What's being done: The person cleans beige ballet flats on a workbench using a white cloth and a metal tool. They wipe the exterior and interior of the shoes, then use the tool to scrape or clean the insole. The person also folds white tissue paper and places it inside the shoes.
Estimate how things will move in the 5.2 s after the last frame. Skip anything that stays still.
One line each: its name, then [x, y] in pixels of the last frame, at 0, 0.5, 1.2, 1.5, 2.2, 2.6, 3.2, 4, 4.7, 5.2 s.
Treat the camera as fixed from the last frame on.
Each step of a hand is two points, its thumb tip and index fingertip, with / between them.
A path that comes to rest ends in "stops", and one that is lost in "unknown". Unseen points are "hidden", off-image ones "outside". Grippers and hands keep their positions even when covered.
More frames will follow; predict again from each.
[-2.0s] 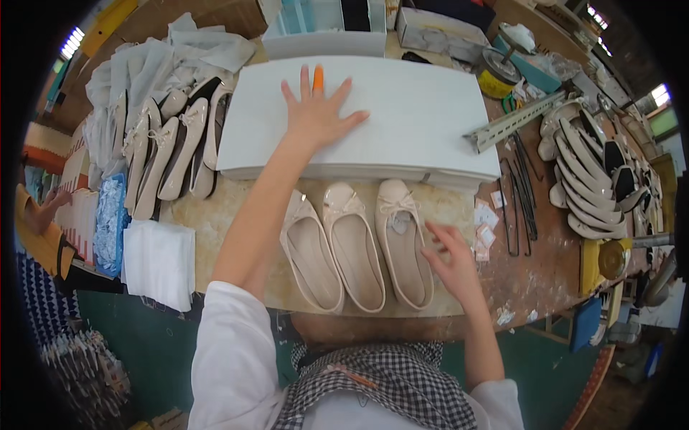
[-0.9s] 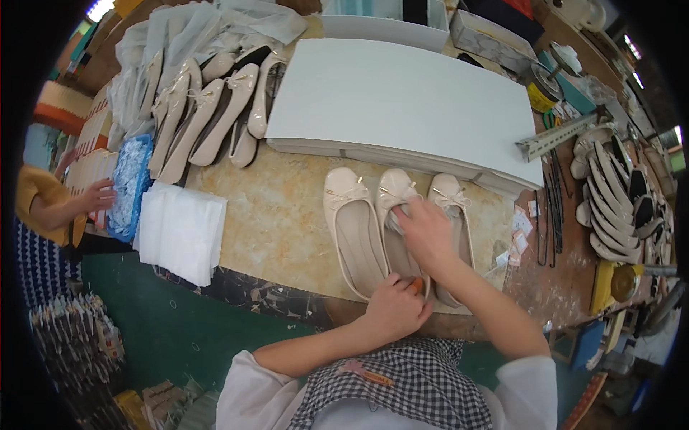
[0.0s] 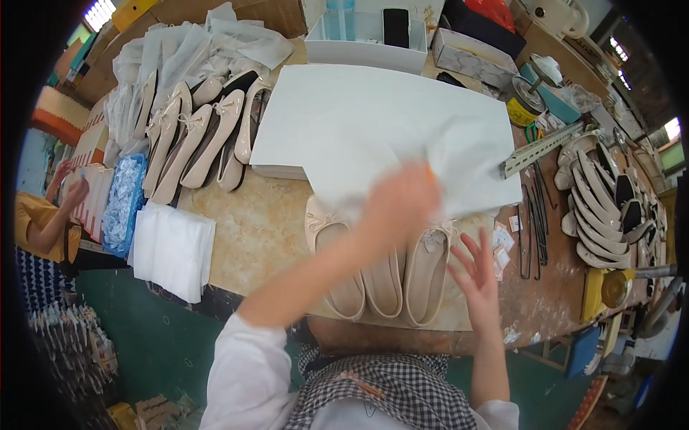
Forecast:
beige ballet flat: [338, 274] [338, 274] [317, 248] [329, 254] [330, 232] [318, 235] [269, 258] stops
beige ballet flat: [382, 274] [382, 274] [382, 274] [382, 274] [382, 274] [382, 274] [382, 274] [344, 233] [306, 246] [292, 267]
beige ballet flat: [427, 271] [427, 271] [427, 271] [427, 271] [427, 271] [427, 271] [427, 271] [427, 271] [427, 271] [405, 261]
white tissue paper: [370, 229] [371, 229] [371, 229] [371, 229] [371, 229] [371, 229] [371, 229] [347, 207] [321, 237] hidden
white tissue paper: [415, 167] [338, 292] [314, 236] [320, 240] [331, 213] [325, 221] [271, 247] stops
thin black hooked rod: hidden hidden hidden hidden [443, 235] [345, 232] [267, 264] [257, 260] stops
thin black hooked rod: hidden hidden hidden hidden hidden hidden [516, 211] [370, 236] [302, 251] [290, 269]
left hand: [426, 213]/[435, 188] [328, 245]/[323, 223] [364, 312]/[353, 314] [340, 303]/[338, 291] [307, 251]/[322, 240] [312, 261]/[307, 228] [256, 275]/[236, 256] [338, 255]/[337, 233] [314, 265]/[289, 231] [374, 265]/[397, 270]
right hand: [463, 265]/[474, 236] [351, 308]/[335, 258] [323, 240]/[325, 214] [361, 229]/[355, 205] [443, 263]/[445, 237] [372, 268]/[366, 243] [514, 236]/[515, 221] [390, 278]/[386, 255] [520, 231]/[524, 222] [526, 232]/[525, 220]

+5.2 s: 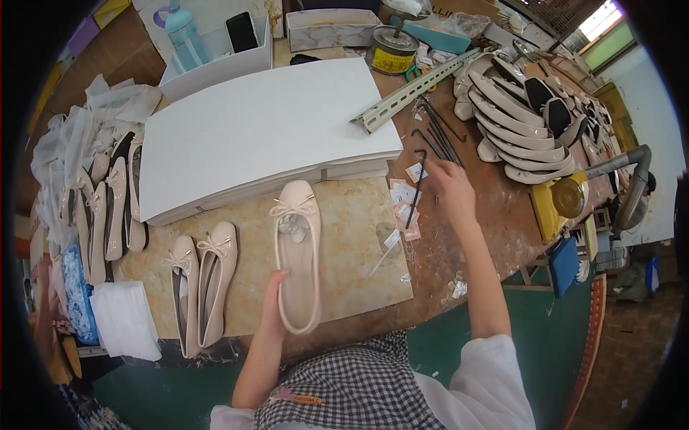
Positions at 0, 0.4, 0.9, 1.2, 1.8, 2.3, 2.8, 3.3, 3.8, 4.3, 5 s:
beige ballet flat: [185, 292] [185, 292] [185, 292] [185, 292] [184, 275] [82, 207] [83, 243] stops
beige ballet flat: [216, 282] [216, 282] [216, 282] [216, 282] [230, 258] [113, 192] [97, 216] stops
beige ballet flat: [298, 256] [253, 257] [233, 255] [239, 261] [257, 283] [129, 188] [121, 207] stops
beige ballet flat: hidden hidden hidden hidden hidden hidden [481, 147] [261, 259] [206, 286] stops
beige ballet flat: hidden hidden hidden hidden hidden hidden [468, 170] [330, 222] [273, 261] stops
beige ballet flat: hidden hidden hidden hidden hidden hidden [483, 159] [379, 203] [313, 244] [280, 236] [306, 246]
beige ballet flat: hidden hidden hidden hidden hidden hidden [537, 186] [511, 218] stops
white tissue paper: hidden hidden hidden hidden hidden hidden hidden [255, 131] [255, 131] [351, 222] [317, 245]
thin black hooked rod: [416, 191] [431, 155] [242, 262] [232, 251] [246, 288] hidden hidden hidden hidden hidden hidden
left hand: [278, 267]/[308, 264] [233, 278]/[257, 265] [216, 282]/[223, 258] [229, 294]/[233, 266] [227, 300]/[215, 285] [122, 209]/[110, 184] [294, 273]/[295, 240] [250, 271]/[258, 258] [238, 133]/[208, 98] [320, 290]/[316, 276] [364, 312]/[349, 311]
right hand: [440, 180]/[435, 169] [433, 193]/[433, 176] [273, 296]/[253, 272] [254, 274]/[245, 251] [319, 275]/[308, 257] [523, 179]/[527, 163] [501, 189]/[499, 182] [342, 287]/[353, 262] [331, 286]/[323, 261] [376, 250]/[364, 232] [330, 242]/[320, 225]

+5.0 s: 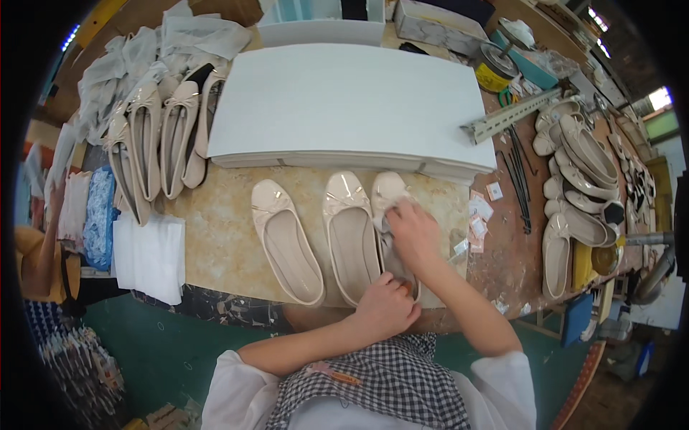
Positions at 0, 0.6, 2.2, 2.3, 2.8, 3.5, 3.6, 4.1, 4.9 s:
beige ballet flat: [287, 242] [287, 242] [287, 242] [287, 242] [287, 242] [288, 232] [280, 230] [276, 246] [299, 225]
beige ballet flat: [353, 236] [353, 236] [342, 213] [339, 228] stops
white tissue paper: [390, 231] [396, 218] stops
white tissue paper: [350, 102] [350, 102] [345, 213] [335, 219] stops
white tissue paper: hidden hidden [332, 105] [332, 105] [408, 291] [283, 217] [277, 217] [262, 229] [291, 202]
left hand: [417, 306]/[401, 302] [347, 106]/[342, 67] [390, 252]/[368, 239] [361, 117]/[354, 75] [402, 298]/[394, 286] [336, 293]/[327, 294] [332, 291]/[323, 293] [280, 280]/[265, 258] [261, 243]/[301, 230]
right hand: [400, 232]/[395, 212] [411, 234]/[415, 204] [357, 213]/[354, 181] [370, 232]/[366, 198] [412, 246]/[400, 230] [290, 235]/[282, 224] [281, 236]/[276, 224] [475, 180]/[473, 170] [432, 250]/[434, 222]

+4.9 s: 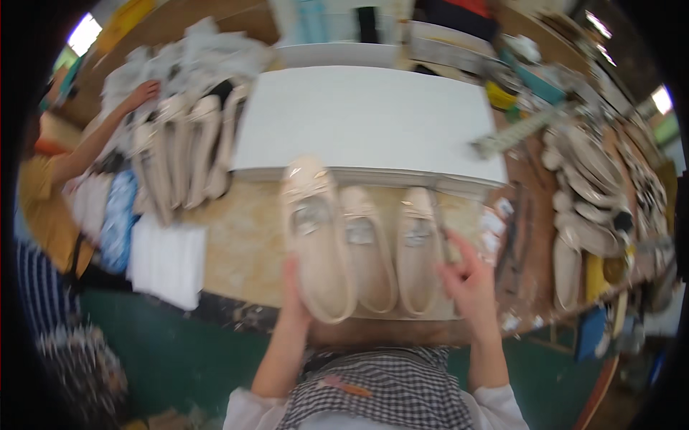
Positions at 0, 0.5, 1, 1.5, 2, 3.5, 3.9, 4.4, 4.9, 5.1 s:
beige ballet flat: [318, 239] [313, 234] [293, 260] [272, 262] [272, 262] [272, 262] [272, 262] [262, 251] [148, 132] [143, 138]
beige ballet flat: [368, 249] [368, 249] [368, 249] [355, 254] [340, 238] [312, 260] [308, 244] [311, 255] [180, 126] [178, 130]
beige ballet flat: [419, 249] [419, 249] [419, 249] [419, 249] [419, 249] [363, 241] [381, 277] [331, 288] [208, 135] [208, 136]
nested bunch of beige flats: [592, 163] [592, 163] [592, 163] [592, 163] [592, 163] [592, 163] [592, 163] [592, 163] [599, 164] [595, 182]
white tissue paper: [418, 231] [418, 231] [418, 231] [418, 231] [418, 231] [362, 217] hidden hidden hidden hidden
white tissue paper: [361, 231] [361, 231] [361, 231] [359, 228] [339, 216] [318, 232] hidden hidden hidden hidden
white tissue paper: [310, 216] [309, 212] [291, 234] [274, 240] [274, 240] [274, 240] [274, 240] hidden hidden hidden
thin black hooked rod: [444, 231] [328, 231] [293, 260] [268, 264] [268, 264] [268, 264] [268, 264] hidden hidden hidden
thin black hooked rod: hidden hidden hidden [475, 231] [364, 230] [320, 262] [314, 247] hidden hidden hidden
thin black hooked rod: hidden hidden hidden hidden [492, 249] [391, 232] [379, 287] [322, 290] hidden hidden
left hand: [280, 254]/[319, 243] [291, 260]/[299, 233] [281, 269]/[277, 260] [338, 270]/[342, 244] [342, 266]/[333, 239] [363, 271]/[349, 239] [350, 291]/[335, 254] [291, 286]/[289, 261] [168, 150]/[162, 124] [161, 148]/[153, 123]
right hand: [446, 264]/[448, 237] [347, 268]/[341, 242] [443, 265]/[443, 248] [479, 263]/[483, 249] [383, 267]/[381, 243] [402, 259]/[403, 237] [460, 275]/[455, 257] [473, 279]/[469, 265] [605, 189]/[603, 182] [600, 207]/[598, 207]

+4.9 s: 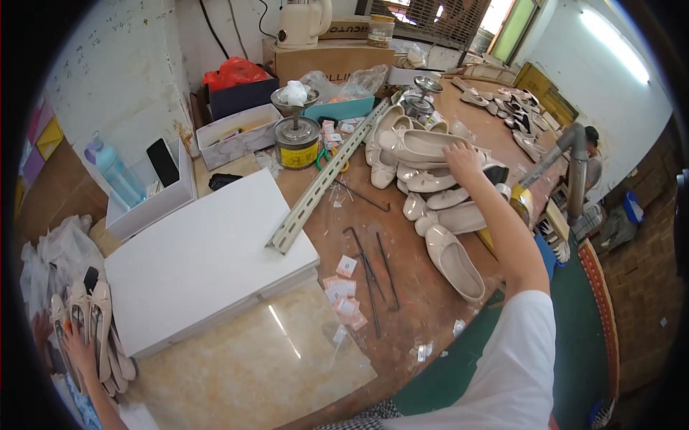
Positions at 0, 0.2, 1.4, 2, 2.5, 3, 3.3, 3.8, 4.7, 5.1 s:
beige ballet flat: hidden [389, 149] [391, 153] [255, 385] [215, 408] stops
beige ballet flat: hidden [429, 136] [413, 171] [300, 389] [230, 388] stops
beige ballet flat: hidden hidden [434, 185] [434, 185] [370, 240] [246, 382] [246, 382] [246, 382] [274, 355] [246, 377]
nested bunch of beige flats: [428, 147] [436, 164] [439, 273] stops
white tissue paper: hidden hidden hidden hidden [199, 262] [192, 266] [177, 277] [279, 386] [265, 340] [266, 343]
left hand: [85, 347]/[70, 325] [80, 349]/[64, 330] [214, 403]/[205, 385] [289, 413]/[268, 396] [227, 402]/[212, 393] [201, 284]/[187, 259] [185, 287]/[175, 273] [269, 405]/[257, 389] [332, 389]/[307, 369] [271, 411]/[276, 402]
right hand: [452, 162]/[446, 156] [459, 179]/[457, 180] [380, 172]/[390, 171] [336, 282]/[321, 276] [405, 232]/[401, 224] [313, 351]/[309, 315] [303, 360]/[304, 315] [296, 391]/[282, 354] [268, 338]/[261, 312] [292, 367]/[273, 348]

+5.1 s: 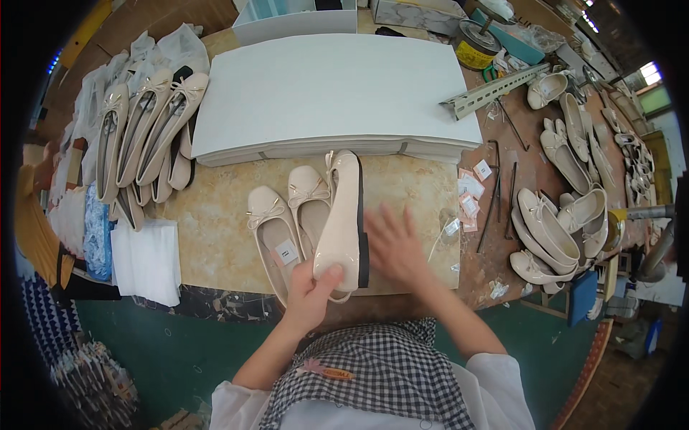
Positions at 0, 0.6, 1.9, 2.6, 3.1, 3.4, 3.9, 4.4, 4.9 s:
beige ballet flat: [309, 210] [309, 210] [317, 229] [325, 222] [322, 228] [320, 232] [317, 240] stops
beige ballet flat: [342, 224] [382, 228] [382, 228] [401, 226] [596, 292] [606, 290] [436, 242] [377, 216] [377, 216]
white tissue paper: [375, 200] [383, 204] [383, 204] [404, 201] [607, 296] [574, 279] [432, 218] [381, 208] [381, 208]
white tissue paper: [336, 91] [336, 91] [310, 221] [318, 211] [315, 214] [312, 215] [308, 218] [308, 218] hidden
white tissue paper: hidden hidden [334, 84] [334, 84] [334, 84] [334, 84] [334, 84] [407, 236] [322, 190]
left hand: [349, 275]/[355, 268] [331, 89]/[322, 59] [366, 292]/[345, 263] [358, 286]/[341, 256] [340, 281]/[325, 251] [337, 280]/[321, 252] [324, 87]/[316, 54] [405, 316]/[409, 304] [272, 251]/[274, 229]
right hand: [377, 239]/[373, 210] [445, 218]/[445, 195] [324, 225]/[313, 203] [423, 241]/[430, 216] [588, 299]/[593, 293] [598, 294]/[602, 289] [463, 253]/[464, 230] [432, 228]/[416, 211] [301, 244]/[295, 212]

